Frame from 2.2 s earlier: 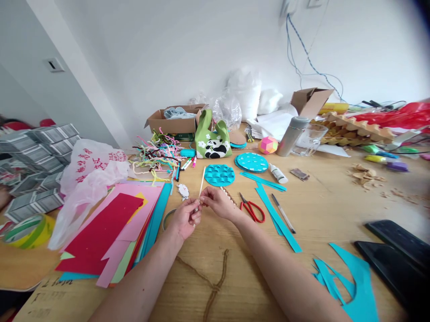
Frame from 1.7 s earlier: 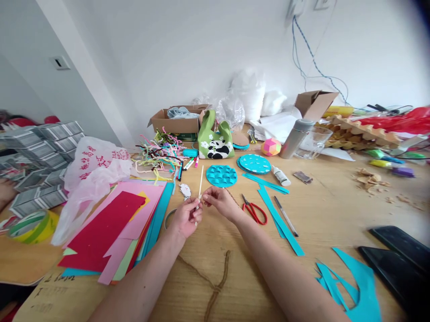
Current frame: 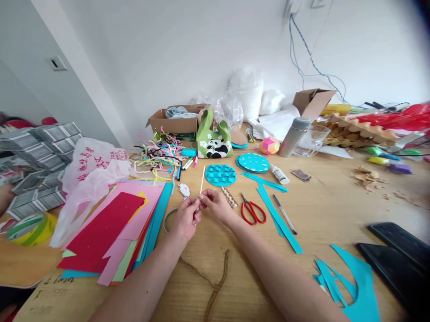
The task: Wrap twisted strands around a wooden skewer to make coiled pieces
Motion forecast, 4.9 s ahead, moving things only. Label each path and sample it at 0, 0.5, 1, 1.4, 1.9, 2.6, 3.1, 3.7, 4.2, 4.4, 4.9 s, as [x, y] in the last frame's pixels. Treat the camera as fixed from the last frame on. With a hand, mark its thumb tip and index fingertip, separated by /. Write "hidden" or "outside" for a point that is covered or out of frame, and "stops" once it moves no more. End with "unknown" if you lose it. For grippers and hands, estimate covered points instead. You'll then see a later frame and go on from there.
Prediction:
wooden skewer: [201, 192] [202, 193] [202, 193] [204, 193] [204, 193] [206, 194] [206, 192] [209, 194] [212, 195] [214, 191] [215, 210]
white coiled pipe cleaner: [198, 207] hidden hidden hidden hidden [201, 209] [201, 210] [205, 210] [207, 211] [208, 210] [192, 197]
left hand: [203, 200]/[198, 203] [204, 200]/[198, 205] [204, 199]/[199, 204] [204, 200]/[201, 205] [206, 201]/[200, 206] [207, 201]/[204, 203] [208, 203]/[205, 201] [208, 202]/[209, 202] [212, 206]/[213, 209] [213, 206]/[214, 210] [195, 194]/[197, 194]
right hand: [197, 195]/[200, 202] [200, 197]/[203, 202] [199, 194]/[202, 201] [202, 196]/[206, 203] [202, 195]/[205, 204] [203, 192]/[206, 201] [206, 190]/[204, 200] [204, 190]/[209, 200] [209, 186]/[207, 197] [211, 183]/[209, 195] [206, 194]/[215, 204]

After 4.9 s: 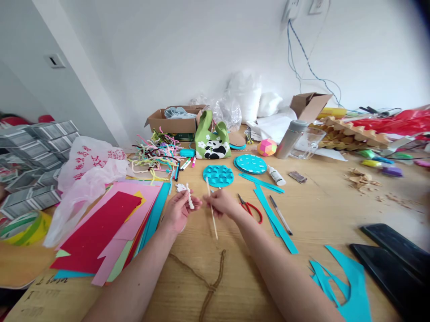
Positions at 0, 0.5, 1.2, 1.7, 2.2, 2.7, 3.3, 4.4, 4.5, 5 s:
wooden skewer: [212, 210] [194, 226] stops
white coiled pipe cleaner: [189, 197] [191, 198] [200, 197] [203, 192] [204, 191] [206, 190] [204, 193] [206, 194] [206, 194] [203, 191]
left hand: [193, 194]/[194, 194] [193, 193]/[189, 186] [195, 196]/[193, 187] [201, 202]/[199, 202] [200, 203]/[198, 205] [203, 203]/[200, 198] [201, 203]/[199, 205] [204, 202]/[202, 203] stops
right hand: [203, 194]/[212, 204] [199, 195]/[200, 204] [195, 199]/[201, 204] [197, 195]/[203, 201] [199, 193]/[204, 201] [201, 191]/[204, 197] [203, 190]/[203, 196] [206, 186]/[209, 194] [205, 186]/[208, 194] [200, 191]/[204, 197]

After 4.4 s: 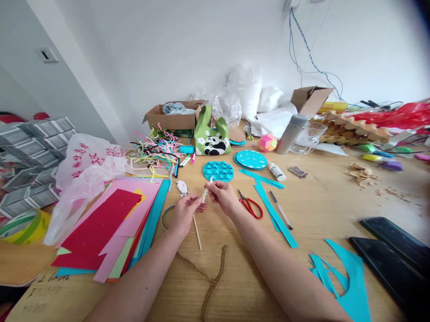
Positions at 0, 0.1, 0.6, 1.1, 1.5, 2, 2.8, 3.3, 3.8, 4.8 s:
left hand: [204, 198]/[203, 200] [204, 197]/[204, 199] [205, 200]/[202, 199] [204, 199]/[203, 198] [204, 199]/[203, 200] [200, 200]/[200, 201] [196, 194]/[197, 193] [199, 194]/[199, 197] [198, 198]/[200, 200] [197, 201]/[201, 203]
right hand: [206, 182]/[209, 190] [206, 182]/[209, 190] [200, 187]/[205, 193] [198, 190]/[206, 198] [198, 191]/[206, 200] [197, 195]/[207, 201] [195, 191]/[200, 197] [197, 192]/[200, 197] [197, 196]/[204, 200] [198, 199]/[206, 205]

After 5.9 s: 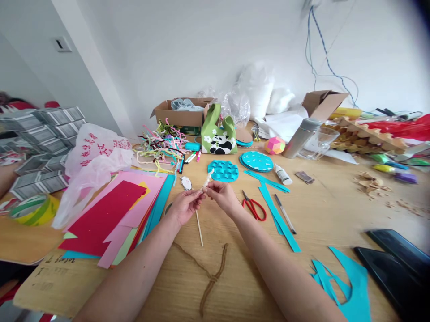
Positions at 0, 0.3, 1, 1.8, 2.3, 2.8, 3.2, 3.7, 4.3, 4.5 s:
white coiled pipe cleaner: [208, 180] [208, 180] [209, 184] [194, 181] [192, 183] [191, 182] [193, 181] [195, 180] [213, 195] [213, 195]
left hand: [202, 192]/[203, 192] [202, 192]/[204, 190] [207, 196]/[207, 196] [199, 189]/[199, 189] [199, 188]/[197, 191] [199, 188]/[198, 193] [198, 189]/[198, 195] [200, 189]/[199, 192] [214, 204]/[211, 209] [214, 205]/[211, 210]
right hand: [200, 190]/[205, 192] [202, 188]/[205, 191] [208, 181]/[210, 186] [202, 187]/[203, 186] [200, 193]/[197, 194] [201, 193]/[199, 195] [202, 194]/[200, 196] [202, 192]/[201, 193] [210, 181]/[209, 188] [211, 180]/[210, 188]

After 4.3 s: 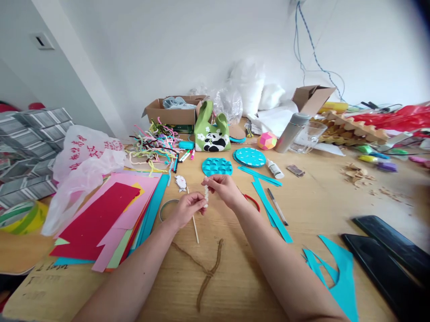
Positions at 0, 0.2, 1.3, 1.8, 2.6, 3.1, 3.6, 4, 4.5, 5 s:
white coiled pipe cleaner: [206, 192] [206, 193] [199, 183] [225, 171] hidden hidden [199, 182] [191, 184] [195, 182] [198, 182]
left hand: [207, 201]/[205, 206] [208, 202]/[205, 207] [204, 196]/[204, 200] [204, 195]/[206, 191] [206, 196]/[207, 194] [206, 197]/[207, 195] [206, 197]/[204, 191] [203, 195]/[198, 190] [204, 195]/[203, 199] [206, 196]/[205, 202]
right hand: [203, 178]/[203, 186] [204, 178]/[204, 186] [204, 180]/[204, 185] [224, 179]/[225, 184] [234, 189]/[232, 191] [236, 190]/[234, 193] [203, 185]/[204, 188] [196, 190]/[196, 189] [197, 189]/[199, 191] [200, 188]/[202, 193]

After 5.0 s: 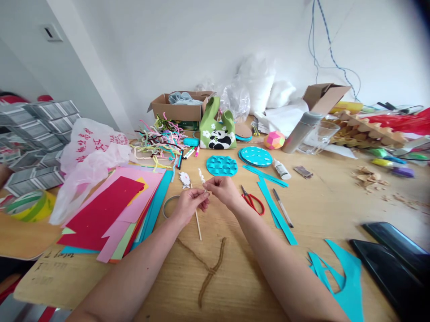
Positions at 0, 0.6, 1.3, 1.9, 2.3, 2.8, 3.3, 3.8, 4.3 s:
wooden skewer: [196, 213] [196, 213] [196, 213] [196, 213] [196, 213] [196, 213] [204, 209] [203, 184] [208, 181]
white coiled pipe cleaner: [203, 180] [211, 192] [216, 181] [218, 190] stops
brown pipe cleaner: [195, 255] [195, 255] [195, 255] [195, 251] [201, 205] [200, 202] [191, 204] [201, 204] [210, 197]
left hand: [210, 194]/[209, 199] [218, 201]/[213, 206] [191, 177]/[191, 179] [180, 174]/[179, 174] [187, 178]/[190, 180] [192, 179]/[194, 178] [190, 178]/[193, 178] [198, 183]/[201, 181] [194, 179]/[196, 176]
right hand: [204, 185]/[207, 191] [206, 178]/[212, 186] [216, 184]/[216, 185] [190, 244]/[192, 243] [202, 200]/[203, 205] [198, 193]/[201, 202] [204, 207]/[204, 207] [206, 186]/[204, 189] [210, 178]/[208, 182]

